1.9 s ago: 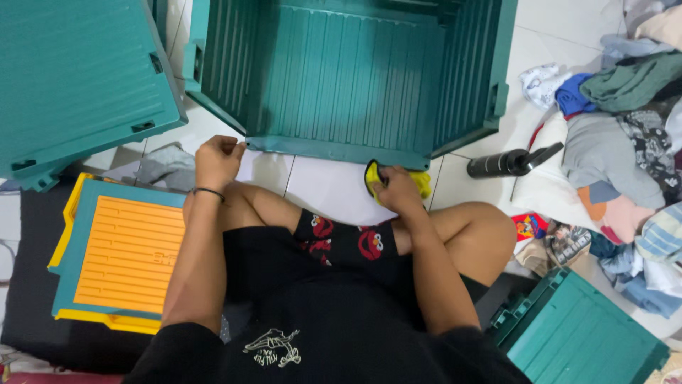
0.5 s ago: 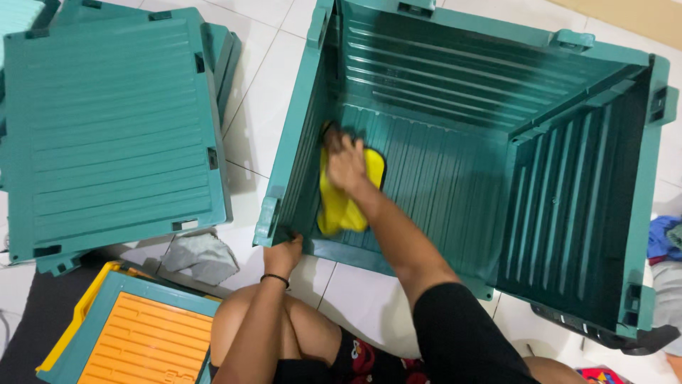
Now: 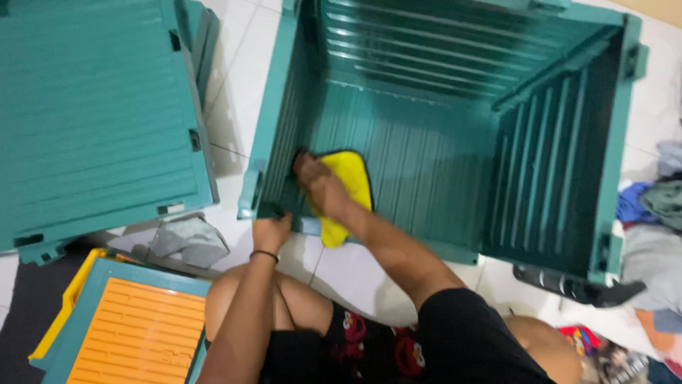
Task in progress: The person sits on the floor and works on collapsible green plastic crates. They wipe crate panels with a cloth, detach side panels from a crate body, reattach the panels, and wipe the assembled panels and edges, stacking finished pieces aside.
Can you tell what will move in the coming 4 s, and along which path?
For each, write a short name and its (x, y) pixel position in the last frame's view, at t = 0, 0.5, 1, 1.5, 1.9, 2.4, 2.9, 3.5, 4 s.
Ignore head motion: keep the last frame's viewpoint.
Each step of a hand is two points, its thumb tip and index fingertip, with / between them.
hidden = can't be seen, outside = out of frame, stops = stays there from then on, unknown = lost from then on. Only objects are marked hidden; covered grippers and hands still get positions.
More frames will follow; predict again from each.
yellow and gray cloth: (339, 195) (364, 213) (354, 125) (361, 132) (354, 125) (354, 126) (449, 147) (423, 137) (424, 195)
left hand: (289, 209)/(281, 206) (320, 240)/(307, 244) (340, 189)/(324, 161) (341, 191)/(327, 162) (343, 190)/(328, 162) (342, 191)/(328, 163) (340, 188)/(327, 162) (340, 188)/(326, 162) (344, 182)/(330, 155)
right hand: (303, 183)/(295, 165) (363, 175)/(366, 175) (323, 100)/(321, 72) (348, 104)/(348, 79) (333, 98)/(332, 71) (328, 102)/(329, 73) (455, 119)/(474, 102) (411, 115)/(411, 92) (402, 172)/(416, 145)

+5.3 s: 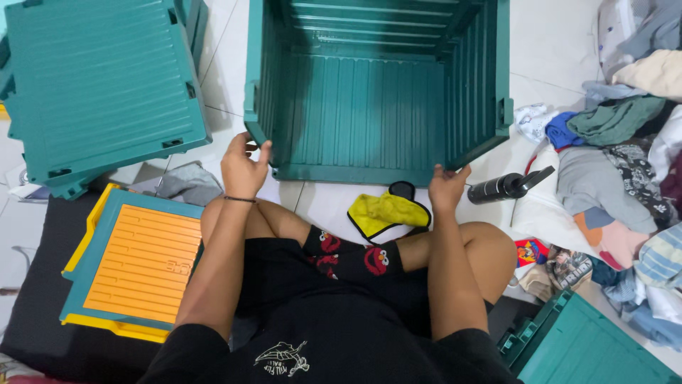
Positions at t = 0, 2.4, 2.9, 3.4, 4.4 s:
yellow and gray cloth: (388, 212) (427, 186) (424, 167) (385, 157) (453, 136)
green three-walled crate body: (371, 85) (431, 96) (433, 89) (429, 63) (428, 44)
left hand: (269, 143)/(254, 136) (351, 98)/(355, 61) (387, 82)/(347, 73) (382, 86)/(351, 76) (386, 85)/(352, 77)
right hand: (438, 162)/(468, 154) (457, 179)/(452, 176) (451, 141)/(446, 137) (367, 136)/(378, 123) (463, 105)/(472, 92)

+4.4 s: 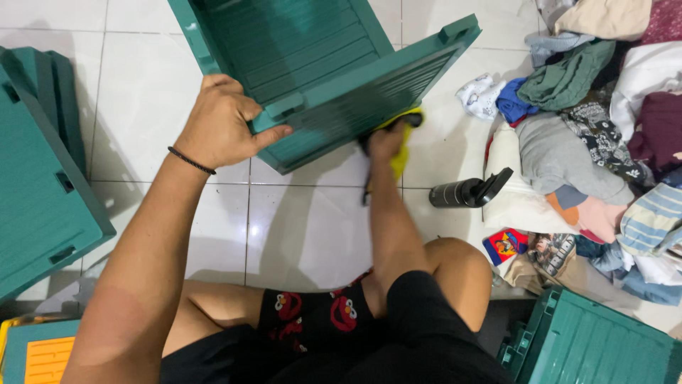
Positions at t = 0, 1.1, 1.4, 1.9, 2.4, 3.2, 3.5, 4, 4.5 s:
yellow and gray cloth: (394, 147) (358, 166) (315, 193) (306, 198) (306, 199) (343, 163) (319, 203) (384, 135) (324, 189)
green three-walled crate body: (320, 75) (320, 74) (316, 71) (322, 78) (317, 77) (246, 57) (236, 56) (301, 70) (315, 67)
left hand: (286, 134)/(239, 136) (290, 134)/(246, 137) (291, 132)/(249, 134) (296, 132)/(253, 135) (298, 129)/(259, 132) (323, 113)/(301, 102) (324, 115)/(304, 104) (309, 126)/(277, 123) (299, 130)/(259, 133)
right hand: (397, 108)/(403, 89) (338, 138)/(338, 123) (293, 169)/(309, 146) (268, 188)/(287, 164) (274, 179)/(289, 156) (307, 150)/(308, 139) (285, 196)/(286, 190) (390, 94)/(387, 74) (299, 164)/(312, 144)

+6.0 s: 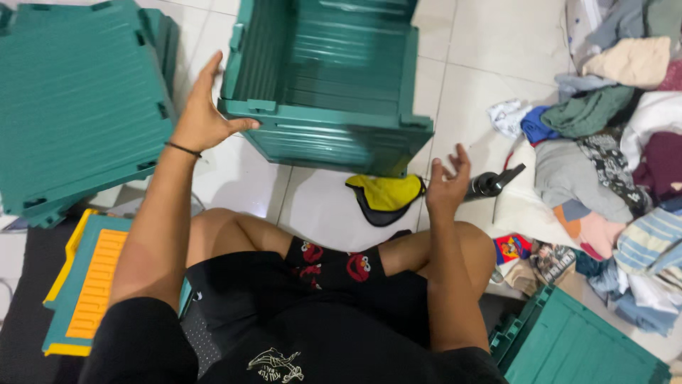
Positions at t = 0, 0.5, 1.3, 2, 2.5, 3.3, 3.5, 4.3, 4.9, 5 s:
green three-walled crate body: (330, 85) (334, 84) (341, 80) (302, 88) (342, 116) (325, 65) stops
large green crate lid panel: (80, 101) (80, 101) (80, 101) (80, 101) (80, 101) (80, 101) (83, 135) (71, 127) (28, 138) (22, 137)
left hand: (258, 128)/(231, 63) (240, 109)/(217, 70) (332, 162)/(252, 124) (251, 144)/(203, 109) (381, 199)/(389, 165) (141, 181)/(146, 181) (138, 161)/(152, 163) (114, 154)/(123, 158) (46, 184)/(33, 174) (48, 202)/(33, 187)
right hand: (436, 159)/(459, 142) (396, 140)/(408, 119) (322, 184)/(320, 155) (526, 296)/(536, 286) outside (256, 211)/(248, 203) (267, 216)/(260, 207) (298, 226)/(292, 214) (336, 208)/(337, 197) (351, 203)/(357, 192)

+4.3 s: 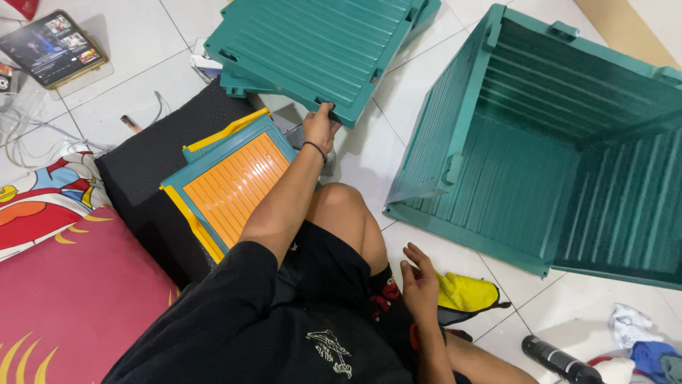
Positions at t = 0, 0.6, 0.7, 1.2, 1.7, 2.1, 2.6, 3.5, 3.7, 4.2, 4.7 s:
large green crate lid panel: (314, 45) (297, 38) (297, 35) (231, 36) (351, 55) (502, 146) (528, 204) (529, 280) (524, 285) (541, 248) (525, 260)
left hand: (331, 94)/(329, 99) (285, 86)/(283, 71) (274, 99)/(274, 80) (183, 136)/(193, 106) (246, 143)/(265, 127) (341, 161)/(370, 140) (350, 205)/(388, 176) (399, 218)/(400, 173) (392, 204)/(386, 156) (428, 168)/(406, 118) (425, 170)/(427, 141)
right hand: (404, 263)/(406, 249) (437, 272)/(444, 262) (448, 276)/(458, 271) (476, 273)/(503, 270) (531, 294)/(545, 290) (607, 349)/(604, 317) (609, 342)/(618, 332) (614, 352)/(610, 326) (622, 349)/(617, 327) (637, 310)/(633, 291) (609, 295)/(603, 289)

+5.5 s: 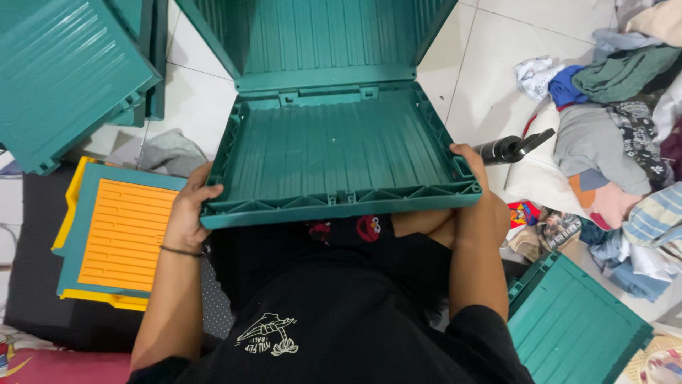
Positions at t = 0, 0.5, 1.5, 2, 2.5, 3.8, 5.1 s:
yellow and gray cloth: (382, 174) (382, 174) (376, 161) (372, 167) (345, 85) (339, 93) (351, 53)
large green crate lid panel: (336, 151) (342, 92) (333, 70) (328, 79) (334, 106) (339, 100) (339, 100)
left hand: (217, 188)/(219, 165) (246, 125)/(248, 125) (276, 120)/(254, 96) (303, 149)/(316, 140) (315, 123)/(289, 93) (303, 119)/(293, 96) (305, 119)/(297, 95)
right hand: (453, 142)/(448, 150) (464, 116)/(437, 121) (378, 181)/(383, 173) (385, 180)/(388, 179) (386, 97)/(388, 91) (327, 136)/(324, 107) (335, 89)/(336, 60)

